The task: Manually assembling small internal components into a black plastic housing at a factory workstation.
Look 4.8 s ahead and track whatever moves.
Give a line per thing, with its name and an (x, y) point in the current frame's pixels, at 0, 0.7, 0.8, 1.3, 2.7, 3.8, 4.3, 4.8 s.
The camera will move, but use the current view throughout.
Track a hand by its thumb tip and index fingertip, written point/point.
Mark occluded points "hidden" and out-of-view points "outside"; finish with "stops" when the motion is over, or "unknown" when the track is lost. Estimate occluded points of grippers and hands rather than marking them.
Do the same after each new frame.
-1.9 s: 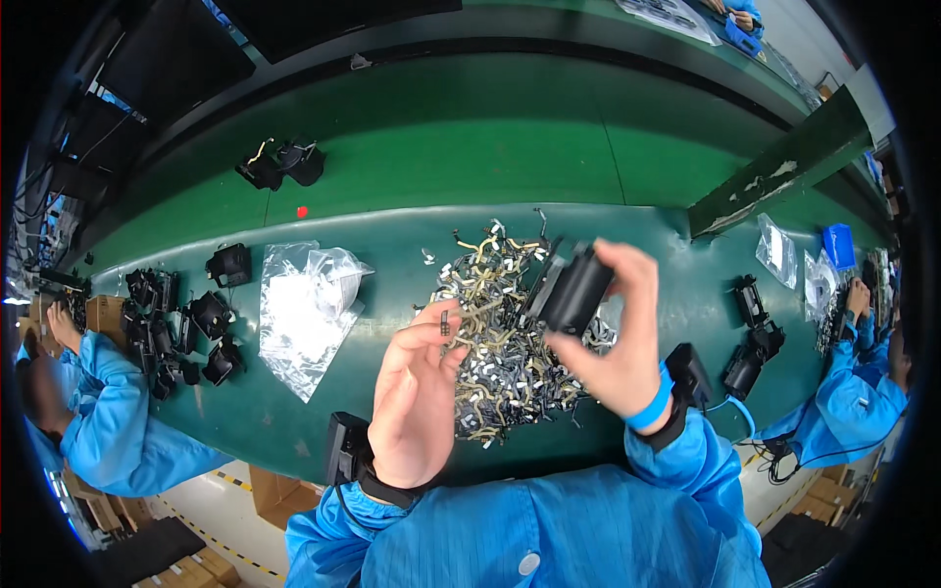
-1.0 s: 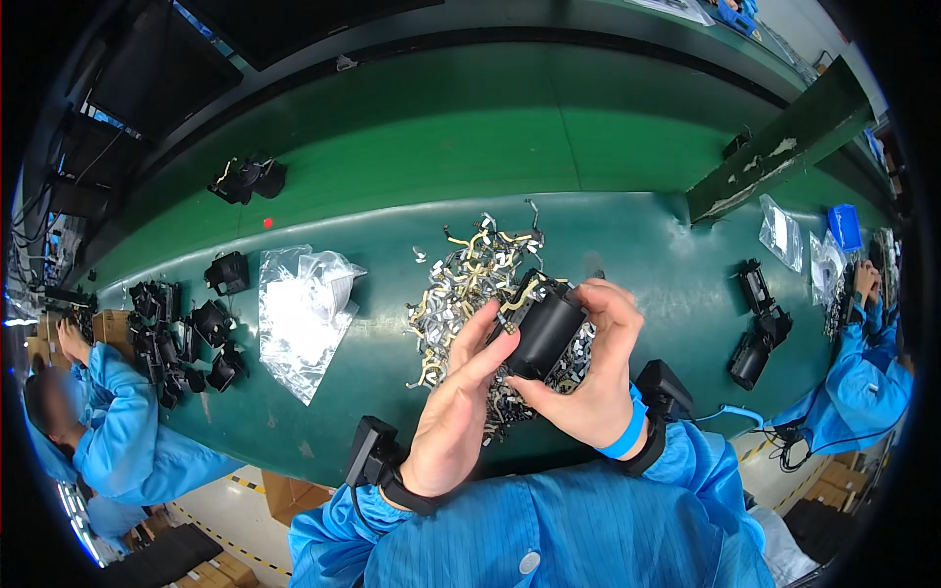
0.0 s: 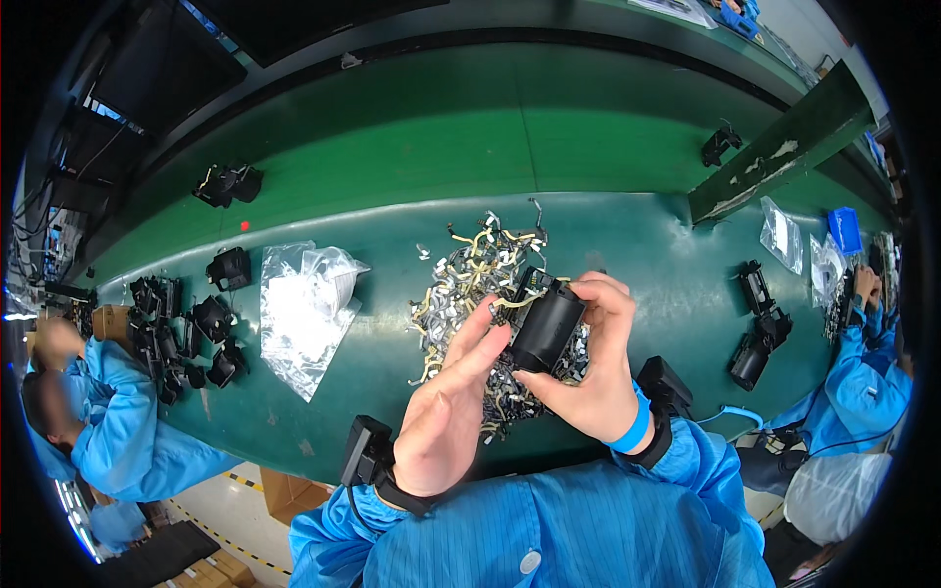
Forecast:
black plastic housing: (545, 326) (528, 341) (527, 342) (521, 351) (502, 361) (503, 379) (500, 379) (501, 371)
short cable with connectors: (513, 303) (510, 303) (510, 305) (510, 314) (503, 336) (515, 354) (503, 355) (501, 352)
left hand: (440, 404)/(505, 324) (462, 402)/(504, 328) (461, 398)/(499, 327) (478, 389)/(503, 332) (494, 376)/(490, 348) (520, 414)/(486, 360) (522, 425)/(495, 366) (488, 376)/(488, 380)
right hand: (522, 371)/(575, 283) (520, 386)/(555, 291) (519, 389)/(551, 293) (514, 407)/(542, 300) (507, 402)/(517, 330) (552, 356)/(544, 342) (542, 393)/(537, 355) (520, 400)/(519, 358)

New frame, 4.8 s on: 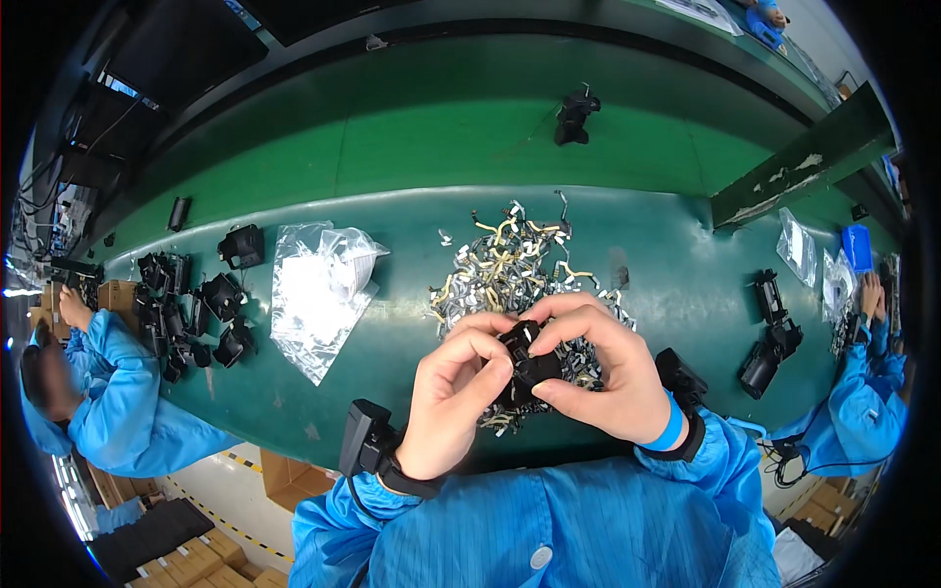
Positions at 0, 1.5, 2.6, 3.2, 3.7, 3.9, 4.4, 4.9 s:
black plastic housing: (526, 363) (534, 381) (611, 115) (424, 121) stops
short cable with connectors: (522, 344) (518, 374) hidden hidden hidden hidden hidden hidden
short cable with connectors: hidden hidden hidden hidden (572, 324) (568, 344) (504, 349) (552, 353)
left hand: (507, 367)/(507, 371) (498, 385)/(499, 367) (498, 329)/(496, 304) (474, 324)/(477, 299) (484, 327)/(497, 304) (495, 331)/(521, 320) (512, 368)/(517, 347) (521, 373)/(522, 358)
right hand: (539, 393)/(541, 350) (551, 408)/(553, 385) (603, 112)/(624, 73) (543, 328)/(551, 323) (571, 322)/(576, 318) (569, 341)/(579, 336) (572, 351)/(587, 331) (547, 383)/(555, 375)

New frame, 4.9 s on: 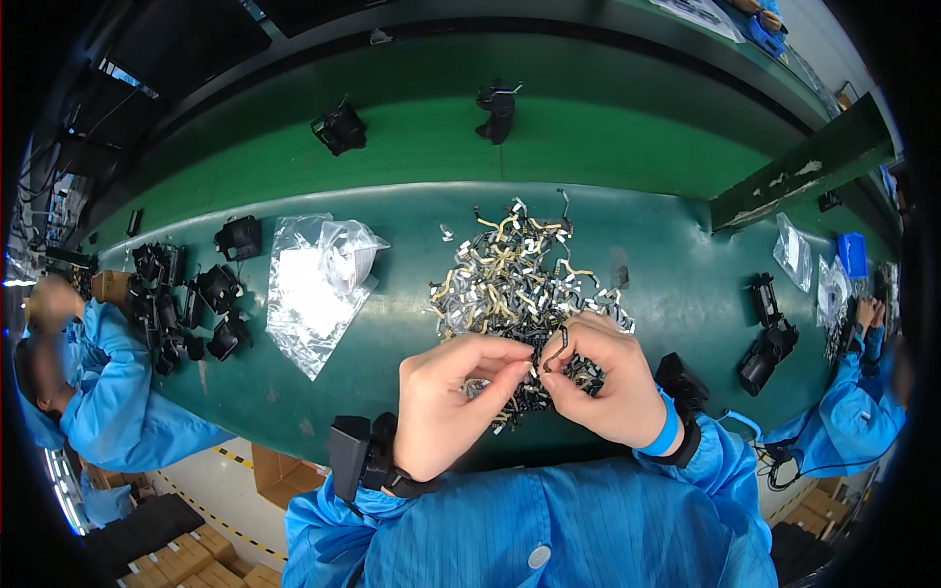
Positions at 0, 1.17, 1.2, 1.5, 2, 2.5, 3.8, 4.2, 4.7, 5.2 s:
black plastic housing: (765, 298) (765, 298) (765, 298) (765, 298) (765, 298) (765, 292) (542, 331) (550, 331) stops
short cable with connectors: (553, 348) (555, 355) (555, 360) (541, 385) (539, 395) (488, 372) (493, 309) (520, 311) (528, 319) (542, 328)
left hand: (521, 368)/(522, 353) (360, 287)/(360, 274) (404, 316)/(405, 299) (529, 397)/(543, 379) (515, 412)/(543, 407) (477, 377)/(487, 371) (425, 391)/(491, 310) (469, 392)/(518, 309) (501, 402)/(522, 321) (516, 400)/(531, 327)
right hand: (546, 379)/(555, 371) (568, 350)/(576, 350) (563, 355)/(569, 359) (553, 386)/(546, 399) (545, 409)/(545, 419) (766, 284)/(799, 292) (529, 374)/(583, 278) (520, 372)/(600, 293) (527, 363)/(605, 287) (528, 369)/(597, 291)

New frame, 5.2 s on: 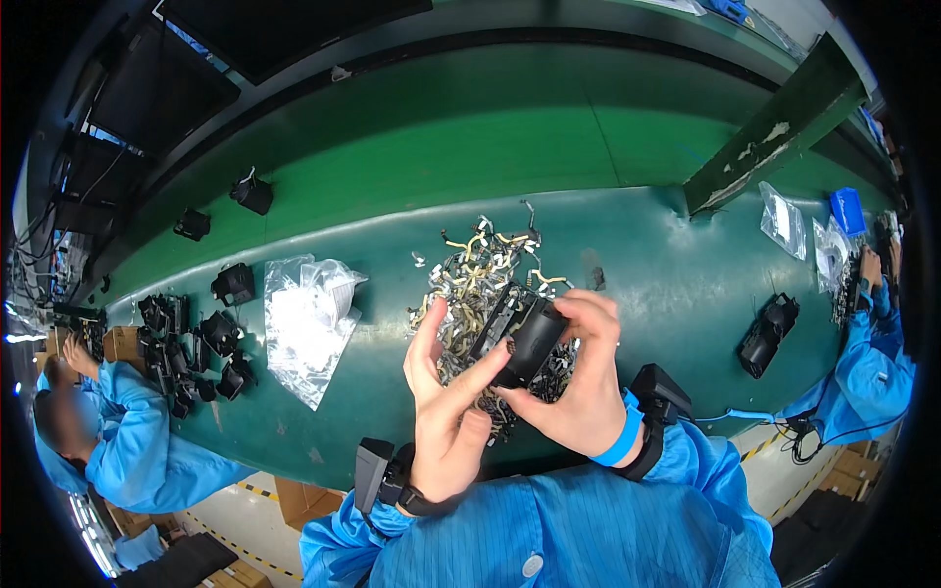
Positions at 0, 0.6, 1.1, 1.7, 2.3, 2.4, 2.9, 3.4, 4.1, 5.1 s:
black plastic housing: (526, 338) (512, 351) (515, 347) (499, 364) (514, 376) (509, 377) (501, 373) (498, 380) (499, 393) (509, 391)
short cable with connectors: (509, 344) (503, 331) (519, 328) (509, 350) (493, 357) (488, 357) (499, 362) (493, 378) (489, 386) (497, 407)
left hand: (486, 417)/(502, 344) (492, 414)/(505, 339) (510, 425)/(502, 349) (517, 401)/(475, 354) (519, 420)/(483, 362) (514, 422)/(477, 360) (506, 408)/(486, 367) (483, 386)/(483, 379) (473, 391)/(464, 380) (482, 417)/(482, 399)
right hand: (509, 383)/(561, 301) (506, 387)/(541, 314) (509, 387)/(526, 328) (528, 410)/(523, 333) (551, 351)/(537, 338) (553, 360)/(536, 346) (515, 390)/(520, 347) (516, 405)/(512, 373) (519, 415)/(516, 387) (533, 417)/(532, 355)

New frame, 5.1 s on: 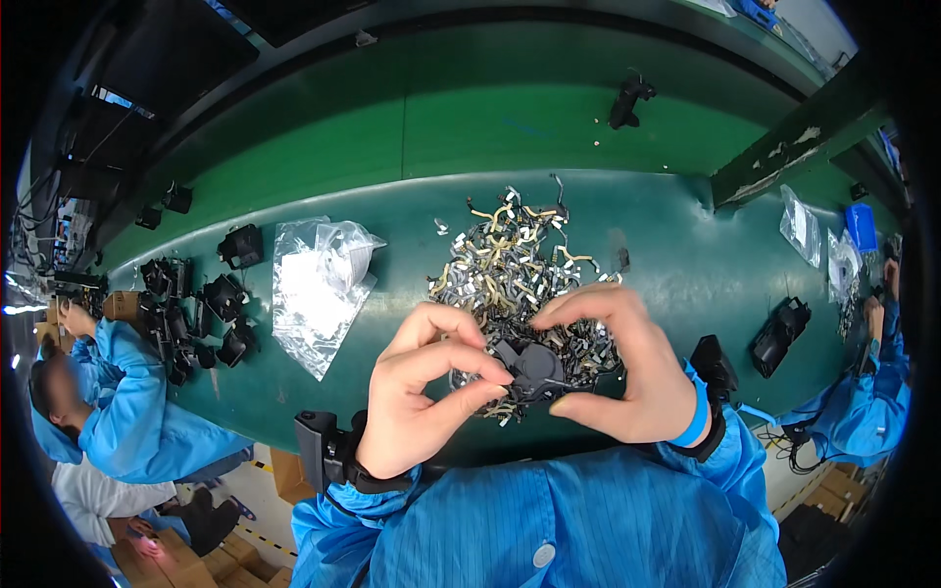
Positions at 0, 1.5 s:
right hand: (557, 397)/(562, 331) (551, 363)/(559, 348)

